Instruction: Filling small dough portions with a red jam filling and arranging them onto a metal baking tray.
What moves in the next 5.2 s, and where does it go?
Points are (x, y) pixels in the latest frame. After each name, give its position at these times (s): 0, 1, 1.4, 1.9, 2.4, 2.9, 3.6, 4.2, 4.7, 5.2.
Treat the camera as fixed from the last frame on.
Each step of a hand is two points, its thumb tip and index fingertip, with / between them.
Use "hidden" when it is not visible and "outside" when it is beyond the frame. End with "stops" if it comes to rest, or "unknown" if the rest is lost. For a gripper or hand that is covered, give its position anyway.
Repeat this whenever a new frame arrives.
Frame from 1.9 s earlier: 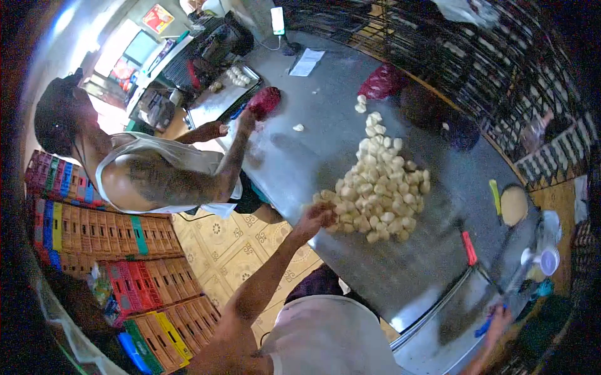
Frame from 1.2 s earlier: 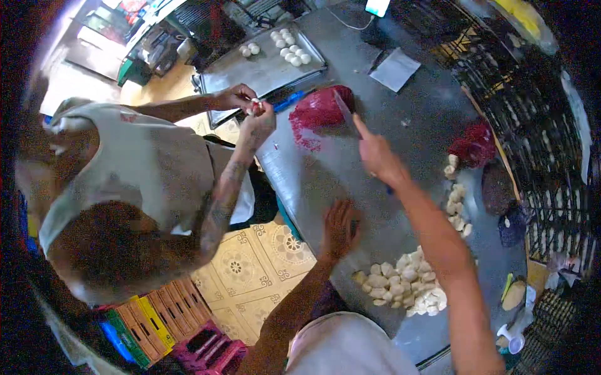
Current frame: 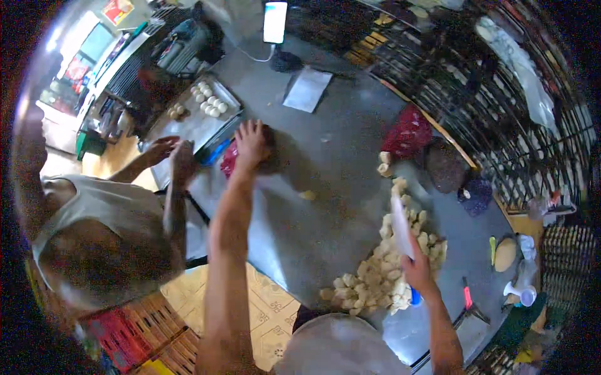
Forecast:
blue-handled knife: (405, 244) (430, 327) (469, 307) (478, 272) stops
lump of red jam filling: (260, 143) (264, 154) (424, 281) (447, 292) (440, 298) (442, 304) stops
small dough piece: hidden hidden hidden hidden hidden (412, 320) (407, 334) (416, 331) (421, 333) (416, 340)
left hand: (267, 147)/(259, 119) (265, 160)/(260, 163) (424, 299)/(439, 287) (400, 327)/(408, 322) (398, 305)/(404, 297) (397, 320)/(403, 313) (395, 326)/(393, 322) (408, 322)/(407, 321) (407, 330)/(408, 322) (401, 334)/(400, 331)
right hand: (404, 259)/(409, 234) (419, 337)/(437, 320) (458, 318)/(473, 305) (469, 283)/(477, 272) (435, 310)/(449, 303) (428, 323)/(437, 317) (427, 312)/(433, 308) (406, 338)/(410, 330) (408, 328)/(412, 321) (405, 337)/(406, 333)

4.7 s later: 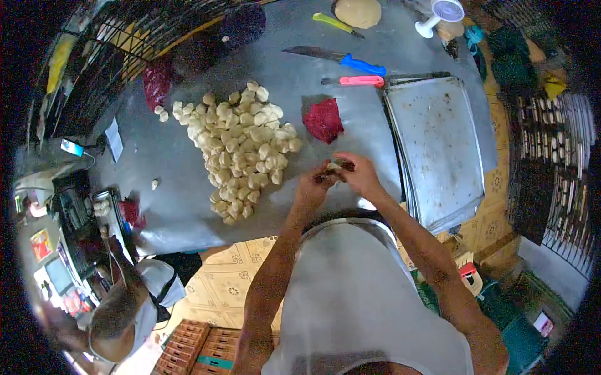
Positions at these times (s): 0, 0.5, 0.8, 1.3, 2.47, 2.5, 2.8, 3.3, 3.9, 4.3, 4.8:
small dough piece: (333, 168) (339, 180) (346, 182) (341, 180) (412, 106) stops
small dough piece: hidden hidden hidden hidden (297, 187) (304, 187) (314, 198) (332, 155) (335, 173) (340, 175) (352, 179)
left hand: (331, 177)/(330, 168) (337, 185)/(336, 184) (342, 194)/(342, 176) (335, 180)/(331, 170) (303, 192)/(296, 176) (306, 195)/(299, 177) (317, 206)/(317, 194) (330, 163)/(333, 160) (338, 176)/(339, 168) (339, 178)/(341, 171) (348, 191)/(345, 174)
right hand: (334, 174)/(332, 164) (344, 184)/(343, 179) (342, 182)/(343, 183) (346, 178)/(346, 168) (354, 158)/(353, 151) (351, 153)/(349, 144) (345, 133)/(339, 121) (344, 163)/(336, 153) (343, 174)/(338, 166) (344, 178)/(340, 172) (346, 180)/(348, 179)

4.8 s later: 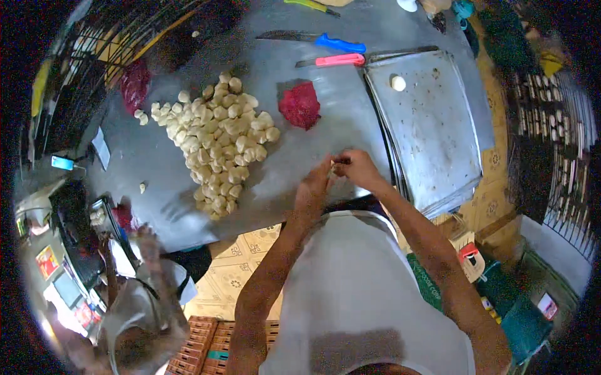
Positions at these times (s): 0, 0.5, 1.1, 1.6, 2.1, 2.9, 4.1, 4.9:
small dough piece: (334, 166) (336, 165) (403, 94) (408, 97) stops
small dough piece: hidden hidden hidden (268, 135) (313, 192) (312, 158) (336, 166) (373, 131)
left hand: (335, 178)/(331, 160) (329, 163)/(324, 152) (334, 162)/(331, 151) (275, 137)/(274, 132) (316, 197)/(313, 191) (306, 157)/(311, 155) (333, 178)/(330, 161) (346, 152)/(341, 140)
right hand: (333, 166)/(335, 165) (342, 165)/(342, 151) (402, 95)/(404, 90) (343, 157)/(341, 145) (322, 129)/(319, 118) (325, 164)/(319, 152) (333, 170)/(334, 167) (372, 131)/(370, 128)

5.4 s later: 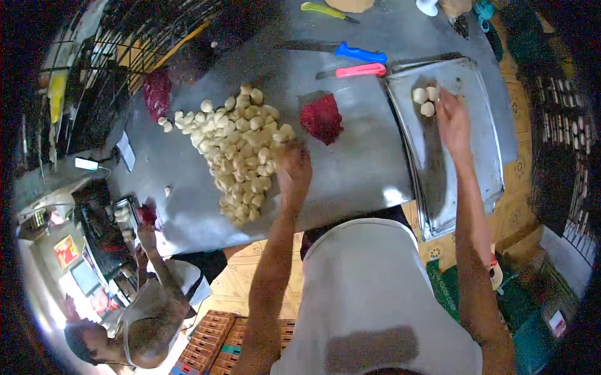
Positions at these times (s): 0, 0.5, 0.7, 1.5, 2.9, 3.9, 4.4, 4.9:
small dough piece: (290, 152) (301, 171) (323, 196) (321, 162) (356, 179) (438, 103) stops
small dough piece: hidden (284, 133) (284, 133) (284, 133) (284, 133) (284, 133) (294, 135) (325, 203)
left hand: (307, 153)/(303, 144) (309, 170)/(304, 167) (328, 197)/(328, 190) (325, 167)/(332, 167) (355, 191)/(354, 169) (357, 167)/(355, 156) (295, 139)/(290, 129) (331, 206)/(328, 199)
right hand: (436, 102)/(438, 91) (339, 156)/(338, 147) (330, 145)/(334, 137) (342, 175)/(334, 161) (356, 180)/(356, 176) (434, 104)/(436, 98) (376, 156)/(375, 147) (331, 144)/(333, 139)

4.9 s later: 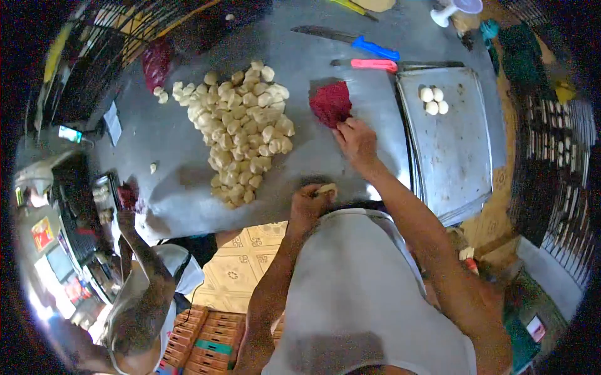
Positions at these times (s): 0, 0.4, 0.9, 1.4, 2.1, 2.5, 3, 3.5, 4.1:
small dough piece: (326, 190) (327, 153) (346, 156) (346, 163) (360, 169) (359, 166) (446, 89) (445, 94) (445, 94)
small dough piece: hidden hidden hidden hidden hidden hidden hidden (249, 169) (309, 184)
left hand: (330, 194)/(327, 187) (325, 156)/(327, 155) (344, 161)/(348, 155) (344, 165)/(347, 159) (358, 180)/(356, 160) (350, 164)/(345, 150) (359, 158)/(356, 149) (262, 169)/(257, 161) (312, 189)/(308, 181)
right hand: (337, 132)/(340, 127) (344, 148)/(341, 148) (350, 162)/(348, 153) (353, 167)/(348, 157) (355, 169)/(355, 164) (363, 164)/(364, 152) (442, 93)/(443, 84) (406, 135)/(404, 130) (336, 137)/(335, 128)

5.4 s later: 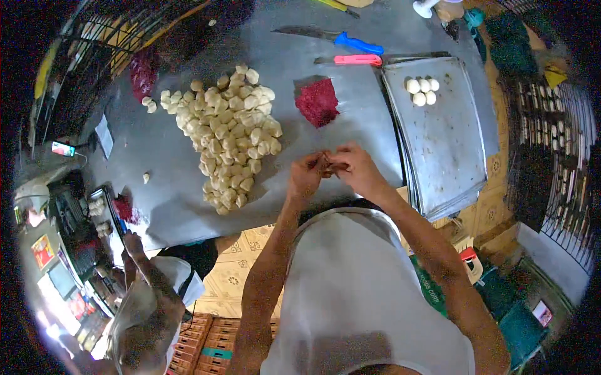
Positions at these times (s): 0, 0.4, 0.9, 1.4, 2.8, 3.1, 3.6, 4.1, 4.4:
small dough piece: (326, 164) (340, 163) (332, 165) (364, 151) (437, 94) stops
small dough piece: hidden hidden hidden hidden (297, 183) (309, 176) (315, 150) (326, 160) (333, 160)
left hand: (328, 158)/(331, 153) (335, 168)/(334, 164) (333, 176)/(332, 154) (347, 155)/(344, 145) (292, 185)/(289, 173) (311, 178)/(310, 173) (309, 151)/(313, 146) (330, 165)/(333, 156) (334, 161)/(337, 155)
right hand: (335, 163)/(330, 153) (341, 169)/(341, 164) (336, 168)/(338, 163) (359, 155)/(358, 149) (328, 129)/(323, 120) (323, 128)/(322, 122) (332, 167)/(321, 149) (333, 162)/(327, 149) (340, 158)/(334, 152)

